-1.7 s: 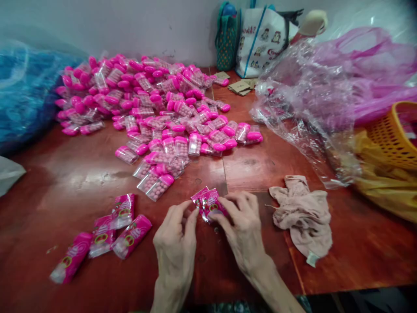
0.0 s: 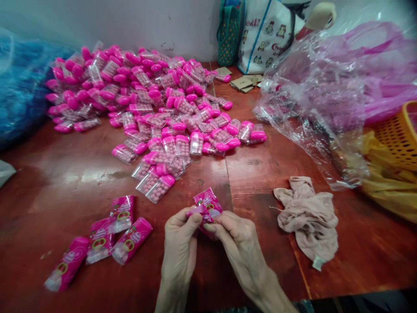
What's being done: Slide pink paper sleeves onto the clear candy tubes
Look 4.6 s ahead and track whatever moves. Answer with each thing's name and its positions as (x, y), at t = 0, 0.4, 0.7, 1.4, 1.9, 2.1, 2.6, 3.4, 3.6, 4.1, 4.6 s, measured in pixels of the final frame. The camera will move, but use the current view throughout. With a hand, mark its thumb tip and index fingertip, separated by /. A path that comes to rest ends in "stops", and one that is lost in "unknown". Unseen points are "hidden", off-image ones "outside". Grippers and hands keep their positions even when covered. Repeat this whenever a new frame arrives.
pink printed sleeve: (201, 213) (185, 212) (194, 214) (166, 163) (187, 175) (181, 183) (181, 194) (157, 182) (161, 180) (167, 187) (170, 182)
clear candy tube with pink cap: hidden hidden hidden hidden hidden hidden hidden (205, 182) (202, 195) (200, 205) (197, 202)
clear candy tube with pink cap: (257, 136) (257, 136) (257, 136) (259, 137) (246, 141) (244, 145) stops
clear candy tube with pink cap: (196, 143) (196, 143) (196, 143) (196, 143) (203, 153) stops
left hand: (204, 212)/(201, 214) (190, 211)/(178, 202) (189, 214)/(188, 215) (151, 156)/(154, 162) (174, 166)/(177, 170) (166, 175)/(167, 175) (191, 194)/(192, 192) (147, 187)/(153, 186) (154, 187)/(155, 184) (170, 185)/(166, 178) (157, 188)/(178, 184)
right hand: (210, 223)/(206, 235) (198, 220)/(197, 235) (196, 219)/(197, 229) (226, 114)/(234, 118) (214, 146)/(222, 131) (207, 172)/(205, 161) (199, 191)/(196, 203) (202, 191)/(206, 179) (201, 211)/(206, 192) (201, 222)/(199, 201) (201, 215)/(202, 192)

